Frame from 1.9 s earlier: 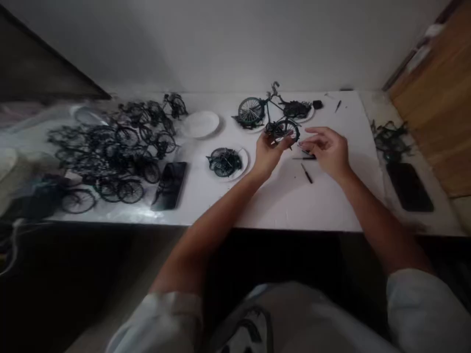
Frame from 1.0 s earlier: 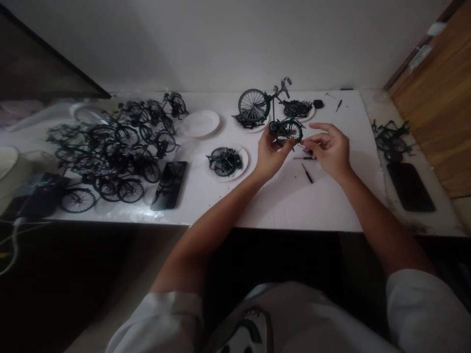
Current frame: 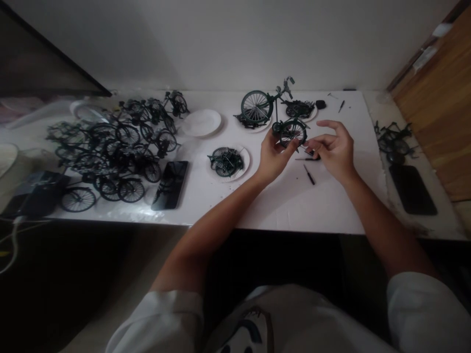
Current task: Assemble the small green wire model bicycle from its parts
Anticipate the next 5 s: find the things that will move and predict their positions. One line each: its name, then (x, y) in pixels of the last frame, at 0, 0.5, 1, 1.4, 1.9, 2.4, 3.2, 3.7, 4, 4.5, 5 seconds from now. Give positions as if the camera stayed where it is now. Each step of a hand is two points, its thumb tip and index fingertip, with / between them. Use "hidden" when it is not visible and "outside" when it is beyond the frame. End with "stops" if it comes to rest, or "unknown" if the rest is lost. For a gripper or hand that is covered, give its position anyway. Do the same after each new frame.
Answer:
small green wire model bicycle: (274, 112) (274, 111) (278, 111) (278, 114) (285, 120) (284, 124) (280, 123) stops
left hand: (300, 138)/(290, 130) (300, 139)/(290, 128) (302, 142)/(292, 132) (301, 140)/(292, 131) (302, 146)/(296, 138) (302, 144)/(296, 142) (302, 146)/(295, 140) (299, 141)/(294, 135) (301, 141)/(295, 136) stops
right hand: (307, 140)/(315, 124) (307, 141)/(316, 122) (303, 145)/(309, 140) (302, 153)/(300, 147) (303, 149)/(304, 147) (305, 148)/(305, 149) (306, 149)/(306, 145) (299, 179)/(298, 180) (300, 180)/(296, 182) (300, 181)/(295, 181) (298, 183)/(295, 185)

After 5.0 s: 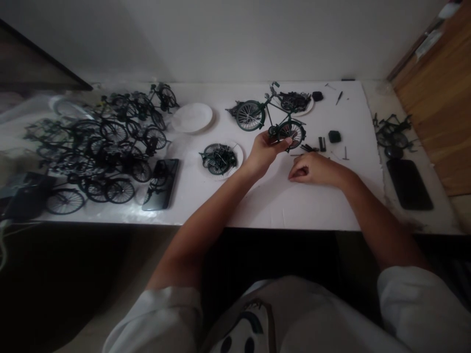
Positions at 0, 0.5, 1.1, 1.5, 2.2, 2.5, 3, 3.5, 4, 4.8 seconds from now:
tiny dark screw: (289, 178) (290, 176) (298, 138) (298, 138) hidden hidden hidden hidden hidden hidden
right hand: (293, 180)/(291, 182) (299, 179)/(294, 181) (300, 140)/(300, 141) (299, 141)/(300, 142) stops

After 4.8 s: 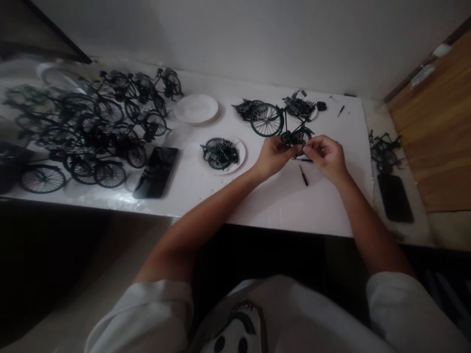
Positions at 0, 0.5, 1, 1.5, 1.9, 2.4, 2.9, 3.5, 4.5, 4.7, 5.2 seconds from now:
small black-handled screwdriver: (304, 176) (304, 176) (304, 176) (304, 176) (304, 176) (304, 176) (302, 175) (303, 168) (317, 150) stops
left hand: (305, 147)/(300, 146) (306, 148)/(300, 148) (306, 148)/(302, 146) (305, 148)/(300, 148) (306, 148)/(300, 148) (301, 142)/(294, 143) (299, 142)/(294, 143) (298, 139)/(293, 140) (304, 145)/(299, 146) stops
right hand: (302, 148)/(306, 147) (303, 148)/(306, 150) (302, 147)/(305, 149) (304, 147)/(305, 149) (303, 147)/(305, 149) (299, 178)/(310, 175) (302, 179)/(305, 180) (303, 168)/(301, 170) (320, 144)/(317, 139) (320, 143)/(316, 138) (316, 144)/(311, 139)

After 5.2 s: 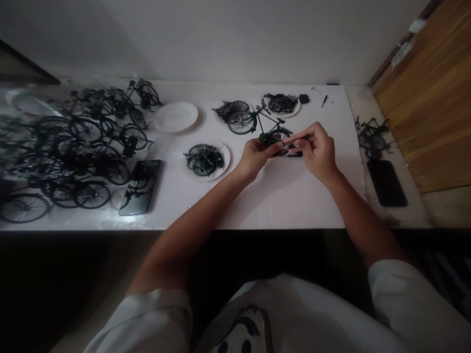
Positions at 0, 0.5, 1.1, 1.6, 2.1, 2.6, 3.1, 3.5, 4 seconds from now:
small green wire model bicycle: (260, 125) (258, 125) (254, 122) (254, 122) (253, 122) (255, 124) (252, 121) (254, 126) (250, 123)
left hand: (286, 143)/(282, 143) (285, 143)/(279, 142) (280, 142)/(276, 139) (280, 142)/(275, 138) (277, 141)/(270, 138) (279, 141)/(272, 138) (277, 138)/(270, 134) stops
right hand: (295, 138)/(291, 133) (285, 143)/(290, 143) (289, 145)/(285, 145) (284, 144)/(288, 146) (284, 144)/(287, 148) (283, 144)/(286, 152) (282, 142)/(281, 157) (290, 133)/(287, 156) (283, 141)/(281, 156)

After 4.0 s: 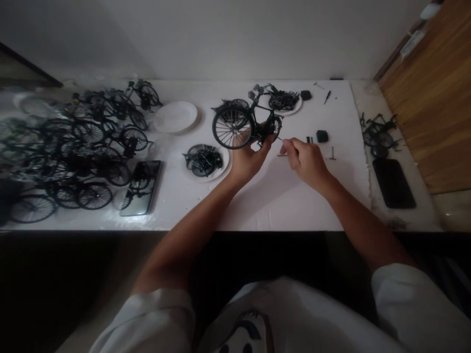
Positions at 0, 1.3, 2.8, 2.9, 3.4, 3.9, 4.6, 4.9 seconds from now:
small green wire model bicycle: (248, 122) (256, 135) (261, 122) (273, 108) (275, 125) (263, 122) (261, 121) (257, 118)
small black-handled screwdriver: (288, 143) (288, 145) (300, 136) (307, 129) (300, 142) (295, 147) hidden hidden
left hand: (274, 137)/(270, 130) (276, 139)/(274, 131) (281, 149)/(276, 131) (280, 149)/(274, 131) (282, 135)/(289, 136) (281, 138)/(277, 136) (278, 138)/(274, 136) (277, 136)/(271, 133)
right hand: (281, 141)/(281, 156) (289, 127)/(285, 159) (286, 130)/(293, 141) (295, 122)/(302, 136) (293, 139)/(288, 133) (282, 147)/(279, 137) (318, 154)/(322, 152) (320, 153)/(321, 152)

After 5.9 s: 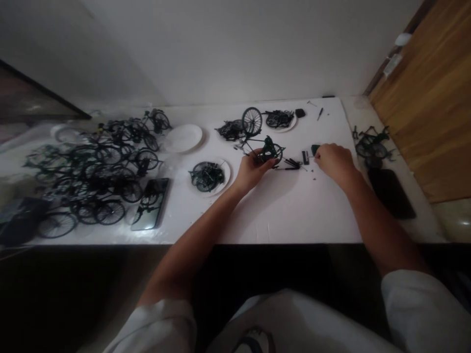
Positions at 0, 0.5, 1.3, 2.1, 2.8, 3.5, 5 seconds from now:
small black-handled screwdriver: hidden (304, 147) (295, 160) (295, 160) (292, 156) (291, 159) (297, 159)
left hand: (279, 159)/(272, 154) (278, 158)/(275, 154) (279, 164)/(274, 156) (279, 162)/(270, 152) (279, 162)/(263, 146) (278, 157)/(266, 149) (286, 170)/(275, 157)
right hand: (319, 158)/(319, 159) (303, 153)/(302, 152) (281, 164)/(289, 163) (284, 162)/(288, 160) (279, 157)/(287, 162) (282, 156)/(290, 163) (281, 157)/(285, 160)

